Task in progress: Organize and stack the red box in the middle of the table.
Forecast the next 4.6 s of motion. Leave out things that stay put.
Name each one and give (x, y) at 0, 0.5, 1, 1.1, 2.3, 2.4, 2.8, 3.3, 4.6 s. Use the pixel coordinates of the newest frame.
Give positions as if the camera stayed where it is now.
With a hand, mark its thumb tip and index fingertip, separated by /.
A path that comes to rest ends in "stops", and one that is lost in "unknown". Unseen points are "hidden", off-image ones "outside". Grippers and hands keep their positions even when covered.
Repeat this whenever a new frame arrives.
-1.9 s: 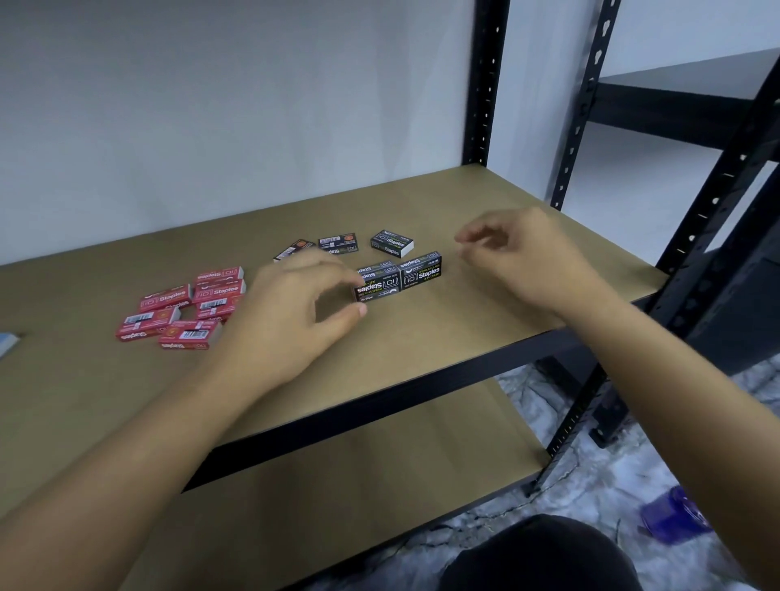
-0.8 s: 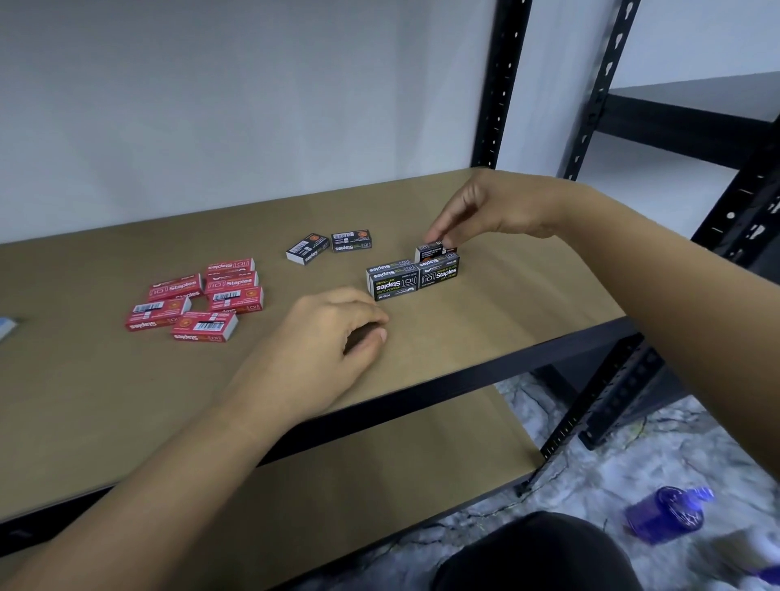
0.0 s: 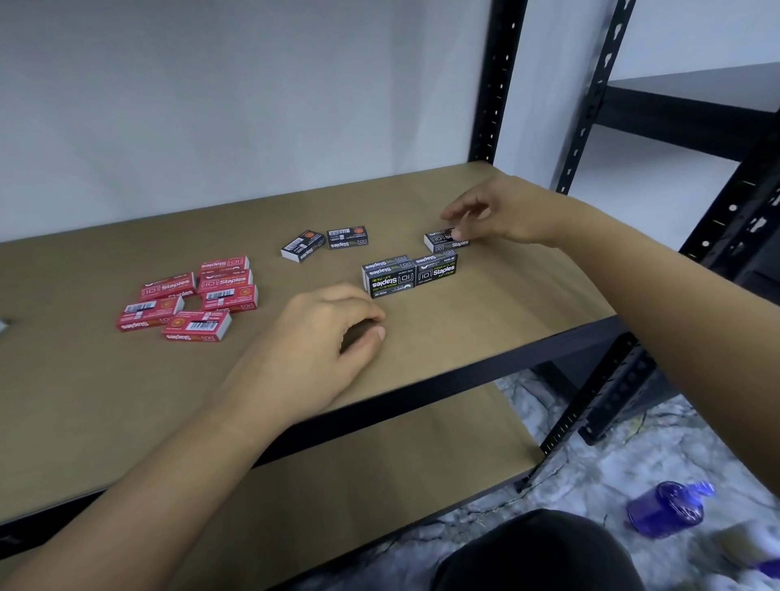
black staples box: (445, 240) (432, 247) stops
black staples box: (347, 236) (347, 236) (347, 236) (347, 236) (415, 240) (425, 243) stops
black staples box: (302, 245) (302, 245) (302, 245) (302, 245) (302, 245) (302, 245) (302, 245) (302, 245) (364, 251)
left hand: (380, 325)/(386, 318) (381, 324)/(387, 317) (383, 324)/(387, 319) (383, 325)/(386, 318) (369, 316)/(376, 314) (370, 317)/(376, 314) (372, 317)/(376, 314) (370, 316)/(375, 312) (330, 325)/(336, 303)
right hand: (452, 235)/(443, 224) (450, 243)/(441, 231) (449, 243)/(437, 238) (448, 243)/(436, 238) (423, 238)/(414, 234) (434, 240)/(424, 235) (429, 242)/(421, 236) (421, 228)/(413, 223) (369, 244)/(361, 241)

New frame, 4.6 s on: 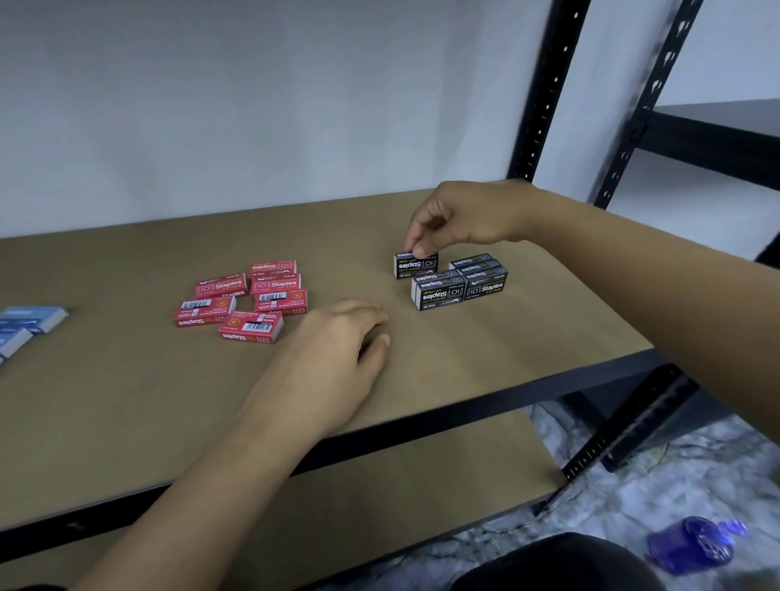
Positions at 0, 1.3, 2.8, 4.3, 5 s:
black staples box: (416, 263) (430, 272) hidden hidden hidden
red staples box: (280, 301) (280, 301) (322, 318) (339, 327) (339, 329)
left hand: (382, 335)/(387, 312) (390, 336)/(390, 310) (249, 398)/(261, 380) (258, 381)/(266, 376) (200, 380)/(222, 379)
right hand: (418, 256)/(410, 252) (430, 262)/(427, 263) (338, 310)/(314, 311) (352, 331)/(331, 317) (248, 345)/(243, 319)

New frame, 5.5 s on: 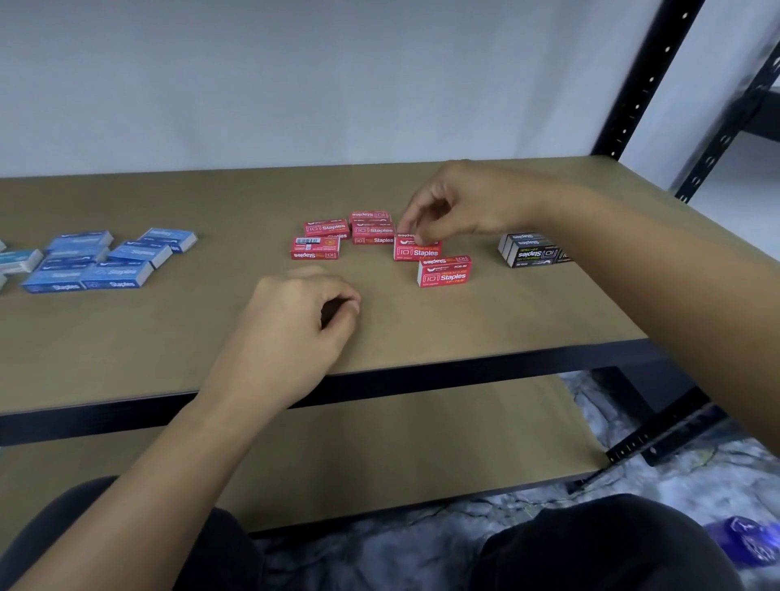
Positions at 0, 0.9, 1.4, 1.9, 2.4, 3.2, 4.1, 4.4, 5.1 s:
red staples box: (417, 249) (441, 258) stops
red staples box: (373, 233) (373, 233) (373, 233) (370, 233) (410, 239) (426, 240) (437, 248) stops
red staples box: (370, 218) (370, 218) (370, 218) (370, 218) (370, 218) (370, 218) (370, 218) (370, 218) (402, 226)
left hand: (350, 301)/(361, 304) (384, 298)/(396, 275) (387, 300)/(395, 275) (383, 299)/(393, 273) (385, 300)/(391, 278) (387, 302)/(391, 279) (389, 303)/(392, 278) (368, 293)/(382, 277) (364, 294)/(374, 288)
right hand: (417, 240)/(399, 236) (439, 250)/(429, 250) (438, 247)/(428, 250) (380, 228)/(363, 224) (412, 243)/(401, 224) (423, 230)/(418, 228) (433, 239)/(425, 242) (413, 205)/(411, 208) (394, 221)/(383, 211)

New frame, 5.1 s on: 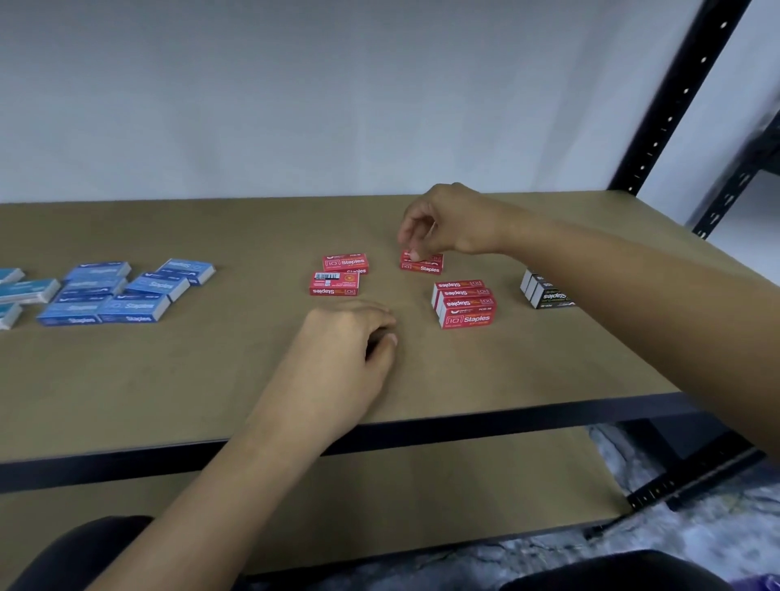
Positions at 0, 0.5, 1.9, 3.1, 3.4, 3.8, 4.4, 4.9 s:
red staples box: (422, 262) (446, 262) (387, 287) (408, 297) (411, 290) stops
red staples box: (334, 283) (334, 283) (334, 283) (334, 283) (334, 283) (325, 283) (323, 295) (409, 328)
left hand: (386, 336)/(395, 329) (396, 335)/(399, 320) (373, 352)/(379, 326) (372, 350)/(379, 329) (370, 349)/(379, 327) (321, 347)/(335, 329) (271, 338)/(285, 341) (324, 353)/(336, 338)
right hand: (414, 256)/(402, 246) (443, 266)/(430, 257) (398, 290)/(388, 276) (408, 297)/(401, 284) (391, 260)/(388, 248) (328, 292)/(325, 278) (322, 284)/(305, 279) (413, 321)/(395, 312)

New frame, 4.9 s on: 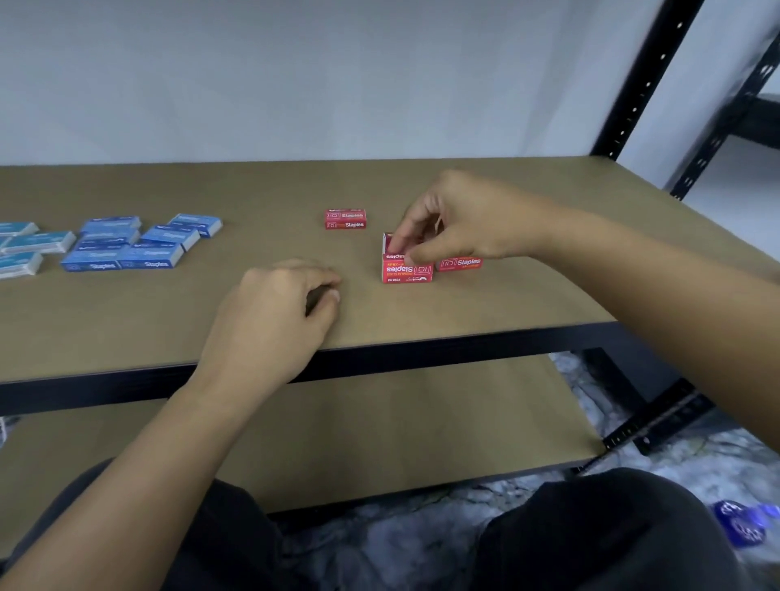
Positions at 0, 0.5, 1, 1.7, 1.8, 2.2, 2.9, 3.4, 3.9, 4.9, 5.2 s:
red staples box: (407, 268) (408, 268) (411, 268) (427, 256) (423, 257) (424, 254) (434, 250) (437, 248) (444, 249) stops
red staples box: (345, 218) (345, 218) (345, 218) (345, 218) (345, 218) (345, 218) (345, 218) (345, 218) (346, 218) (369, 281) (387, 270)
left hand: (332, 288)/(342, 276) (365, 280)/(361, 263) (397, 276)/(390, 264) (423, 252)/(433, 214) (427, 259)/(430, 232) (398, 256)/(416, 230) (402, 251)/(419, 226) (404, 252)/(421, 226) (340, 221)/(341, 191) (371, 301)/(385, 262) (388, 264)/(365, 211)
right hand: (411, 259)/(395, 253) (459, 212)/(453, 203) (507, 283)/(493, 272) (506, 277)/(497, 277) (506, 277)/(497, 276) (503, 277)/(496, 274) (502, 278)/(497, 275) (501, 278)/(498, 276) (492, 280)/(490, 276) stops

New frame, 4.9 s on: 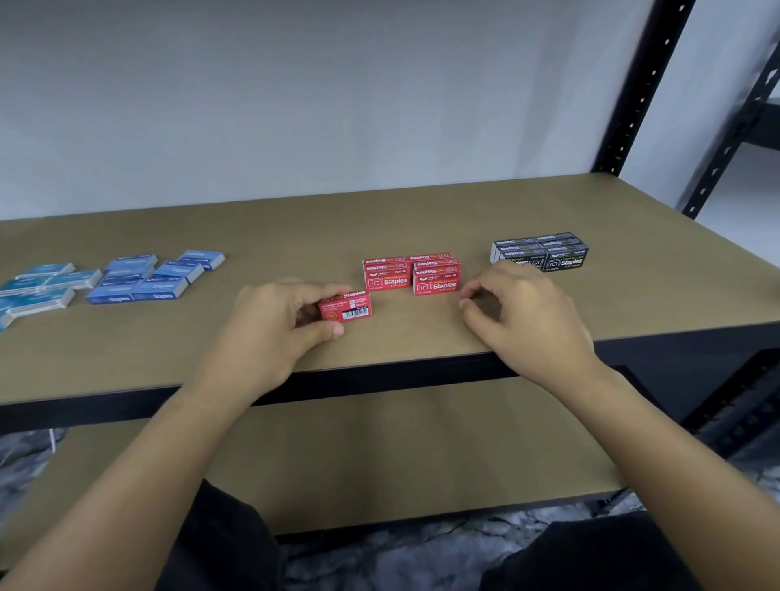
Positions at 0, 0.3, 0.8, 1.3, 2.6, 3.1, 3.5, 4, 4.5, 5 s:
red staples box: (345, 307) (359, 296) (389, 303) (401, 325) (372, 294) (388, 305) (392, 292) (397, 285) stops
left hand: (344, 325)/(357, 289) (354, 291)/(333, 244) (399, 291)/(399, 273) (400, 323)/(404, 313) (369, 286)/(380, 269) (391, 311)/(398, 294) (383, 294)/(395, 277) (389, 284)/(399, 269) (386, 313)/(393, 304) (387, 320)/(394, 318)
right hand: (466, 300)/(465, 298) (465, 299)/(465, 298) (464, 298)/(465, 298) (465, 299)/(465, 297) (464, 300)/(466, 299) (465, 300)/(466, 300) (463, 300)/(465, 298) (463, 299)/(465, 298) (453, 278)/(458, 256) (438, 279)/(432, 252)

